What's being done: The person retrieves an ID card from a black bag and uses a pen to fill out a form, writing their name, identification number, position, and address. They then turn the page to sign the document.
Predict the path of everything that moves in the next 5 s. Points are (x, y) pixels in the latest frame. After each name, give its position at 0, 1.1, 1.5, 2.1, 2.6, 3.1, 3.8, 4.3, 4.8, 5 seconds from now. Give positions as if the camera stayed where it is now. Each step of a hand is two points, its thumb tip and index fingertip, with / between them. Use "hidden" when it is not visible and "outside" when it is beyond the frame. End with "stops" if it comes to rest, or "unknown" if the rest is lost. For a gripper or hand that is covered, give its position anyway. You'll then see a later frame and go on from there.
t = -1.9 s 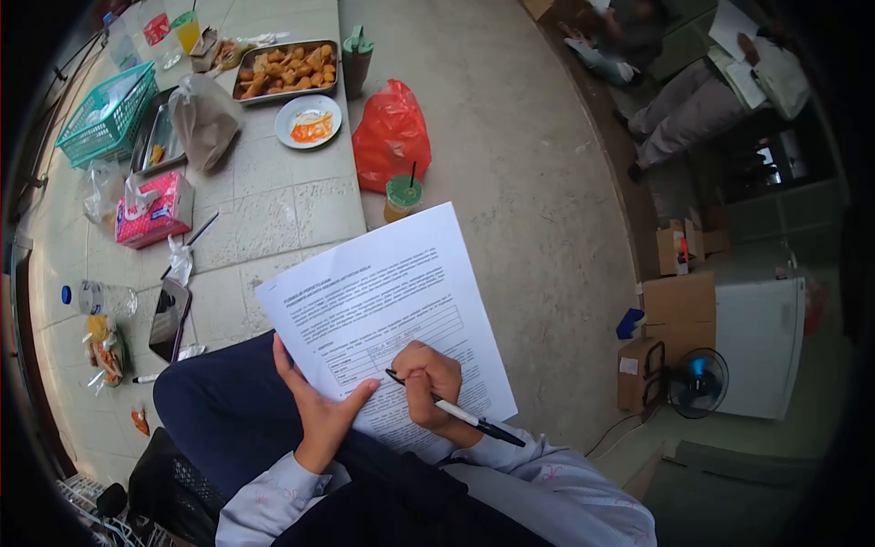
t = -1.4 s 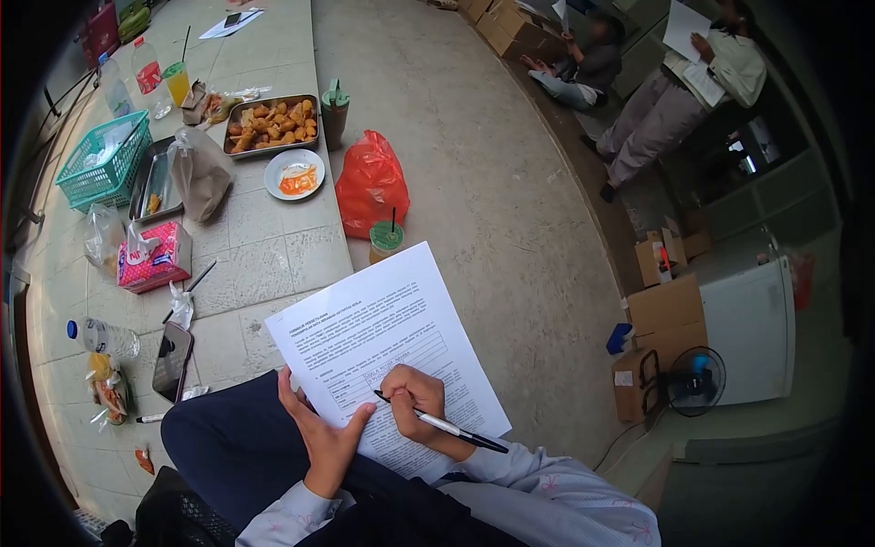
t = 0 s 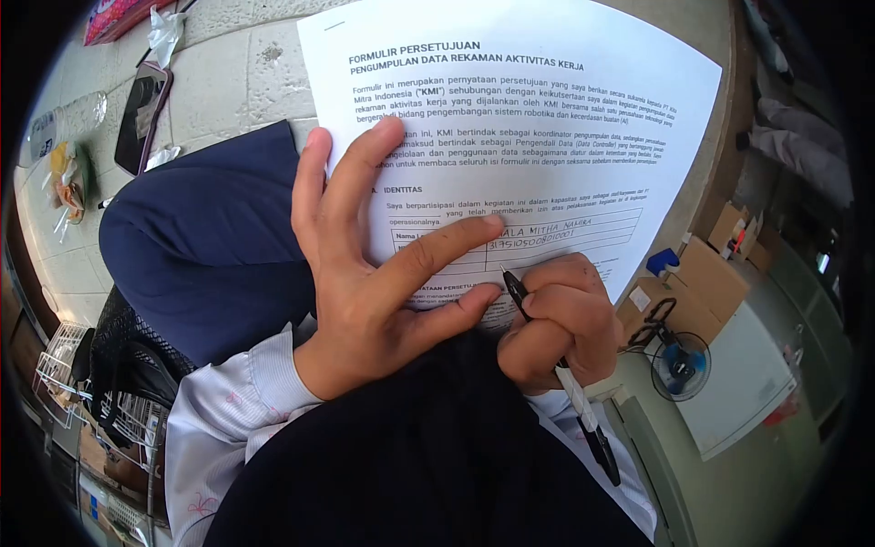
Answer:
stapled white paper form: (499, 171) (497, 180) (496, 181) (494, 183) (496, 183) (498, 182) (501, 194) (503, 203) (509, 306) (504, 332)
black and white pen: (565, 375) (554, 368) (557, 366) (564, 369) (567, 365) (575, 364) (585, 362) (614, 363) (610, 363) (606, 375)
right hand: (532, 294)/(533, 300) (515, 290)/(520, 289) (519, 286)/(525, 288) (521, 285)/(533, 287) (530, 285)/(538, 286) (540, 286)/(548, 286) (568, 282)/(560, 280) (647, 314)/(655, 267) (678, 340)/(634, 247) (669, 366)/(623, 262)

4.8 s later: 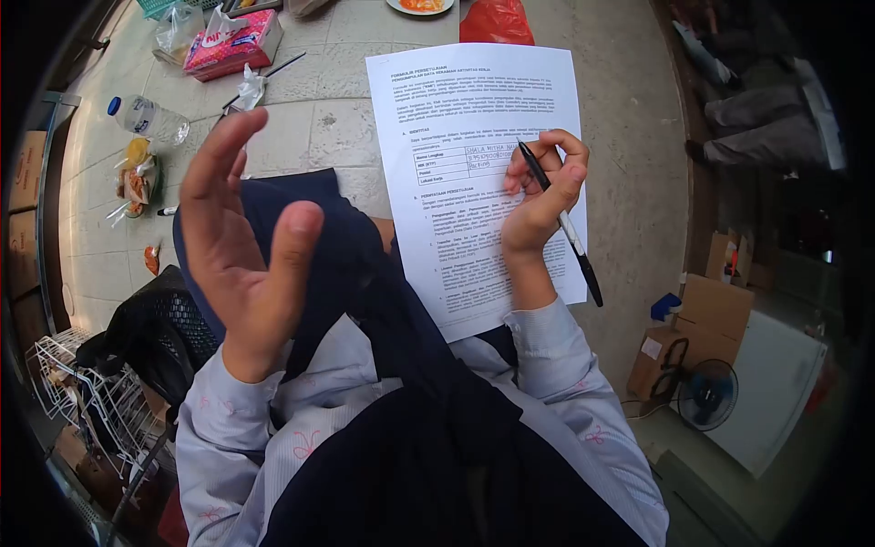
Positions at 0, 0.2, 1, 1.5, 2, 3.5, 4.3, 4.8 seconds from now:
stapled white paper form: (479, 185) (478, 198) (488, 196) (501, 176) (351, 35) (349, 102) stops
black and white pen: (562, 222) (563, 229) (559, 237) (572, 225) (429, 110) (364, 126) stops
right hand: (581, 164)/(537, 142) (581, 174)/(532, 147) (574, 188)/(528, 159) (562, 155)/(550, 151) (397, 71)/(405, 65) (360, 103)/(364, 95) (359, 103)/(364, 96) unknown

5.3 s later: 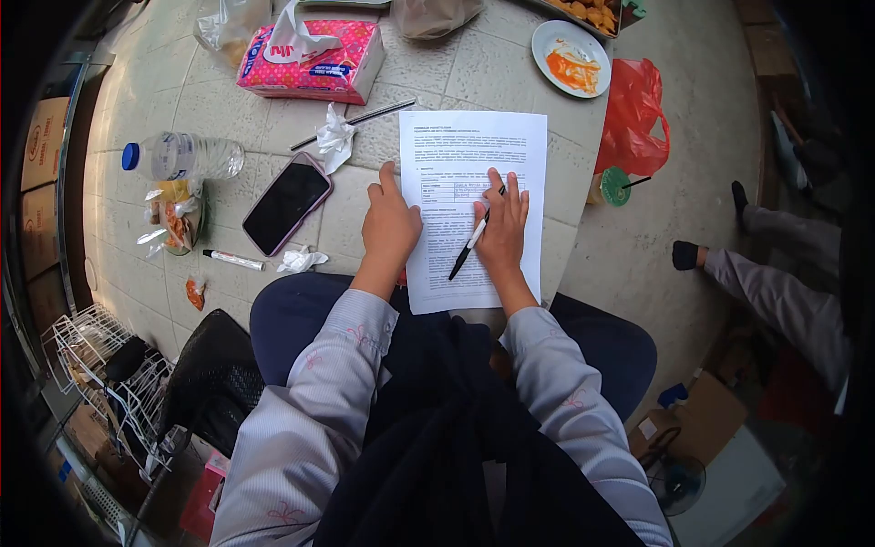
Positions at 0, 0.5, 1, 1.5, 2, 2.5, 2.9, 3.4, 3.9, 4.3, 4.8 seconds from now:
stapled white paper form: (472, 208) (469, 180) stops
black and white pen: (476, 235) (498, 216) (476, 213) (479, 219) (479, 218) (479, 219) (481, 218) (483, 216) (483, 218) (486, 218) (492, 216)
left hand: (417, 213)/(398, 180) (448, 280)/(452, 230) (448, 243)/(450, 222) (447, 238)/(446, 223) (442, 239)/(442, 225) (444, 235)/(442, 223) (442, 239)/(439, 225) (437, 242)/(437, 227) (442, 239)/(440, 225) (451, 231)/(450, 218) (448, 236)/(450, 220)
right hand: (477, 203)/(486, 193) (500, 189)/(481, 175) (470, 210)/(473, 201) (469, 213)/(469, 204) (469, 212)/(468, 201) (466, 211)/(467, 203) (467, 214)/(469, 204) (473, 211)/(473, 202) (471, 215)/(472, 205) (473, 214)/(475, 205) (482, 212)/(483, 202)

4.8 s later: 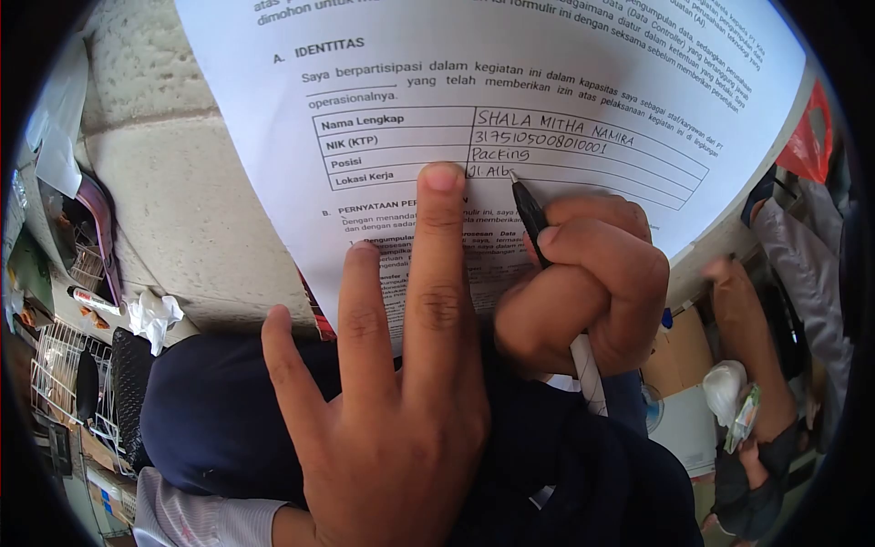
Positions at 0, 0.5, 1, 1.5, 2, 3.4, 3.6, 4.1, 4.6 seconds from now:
left hand: (416, 300)/(424, 239) (413, 303)/(424, 239) (396, 292)/(426, 230) (416, 286)/(425, 221) (416, 298)/(418, 241) (359, 310)/(363, 265) (360, 309)/(364, 265) unknown
right hand: (533, 234)/(556, 246) (508, 233)/(529, 234) (531, 232)/(551, 228) (528, 231)/(550, 229) (601, 230)/(572, 223) (529, 246)/(547, 243) (527, 244)/(549, 244) (523, 236)/(533, 231) (521, 237)/(546, 230)

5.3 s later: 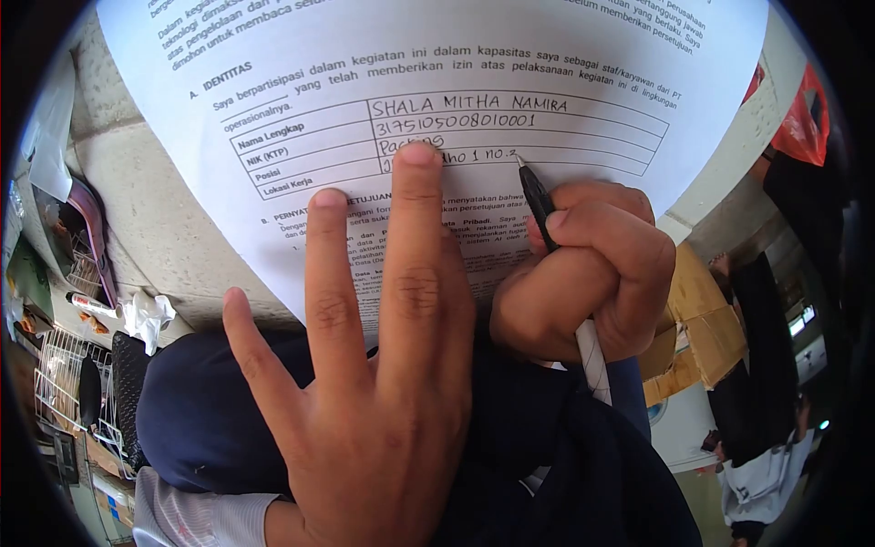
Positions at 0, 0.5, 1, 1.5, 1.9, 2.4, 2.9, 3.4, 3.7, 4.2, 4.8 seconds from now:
stapled white paper form: (427, 145) (427, 145) (427, 145) (501, 95) (501, 108) (472, 386) (262, 398) (249, 313) (247, 263) (324, 285) (319, 380)
black and white pen: (574, 287) (582, 291) hidden outside (628, 523) (594, 525) (517, 441) (474, 429) (475, 396) (601, 341) (594, 376)
left hand: (352, 310)/(355, 261) (360, 310)/(366, 254) (397, 283)/(442, 235) (415, 301)/(441, 275) (430, 326)/(430, 306) outside/(183, 497) unknown

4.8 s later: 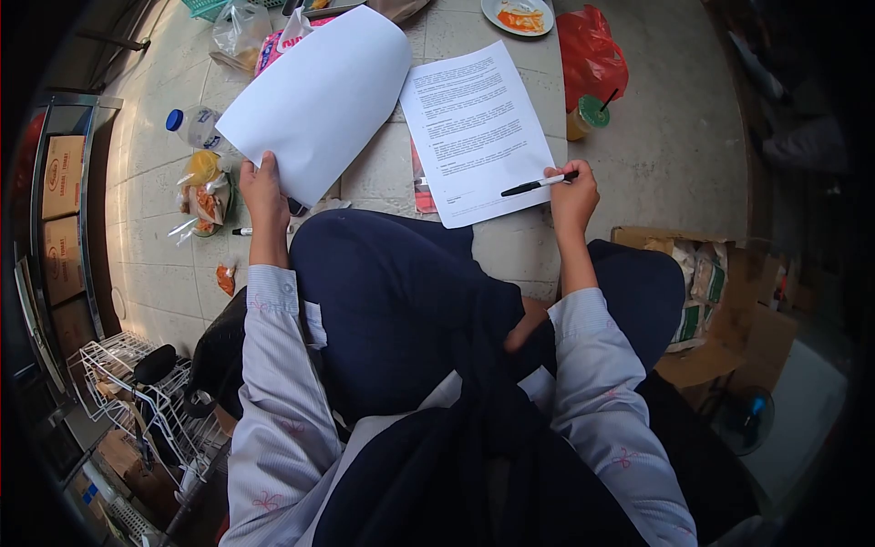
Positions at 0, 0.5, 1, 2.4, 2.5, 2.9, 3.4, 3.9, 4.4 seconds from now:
stapled white paper form: (431, 126) (428, 121) (363, 121) (455, 130) (454, 130) (456, 128) (454, 127) (449, 114) (443, 111)
black and white pen: (541, 183) (533, 180) (370, 224) (547, 199) (547, 198) (543, 196) (534, 195) (539, 194) (540, 187)
left hand: (269, 152)/(265, 143) (272, 151)/(269, 144) (278, 162)/(274, 154) (418, 198)/(429, 197) (418, 199)/(430, 197) (417, 199)/(432, 198) (416, 198)/(432, 198) (329, 96)/(323, 86) (316, 98)/(305, 75)
right hand: (550, 171)/(564, 173) (533, 162)/(545, 163) (365, 202)/(370, 200) (531, 181)/(546, 185) (531, 180)/(546, 185) (532, 178)/(545, 183) (532, 178)/(545, 181) (536, 173)/(549, 180) (536, 167)/(549, 173)

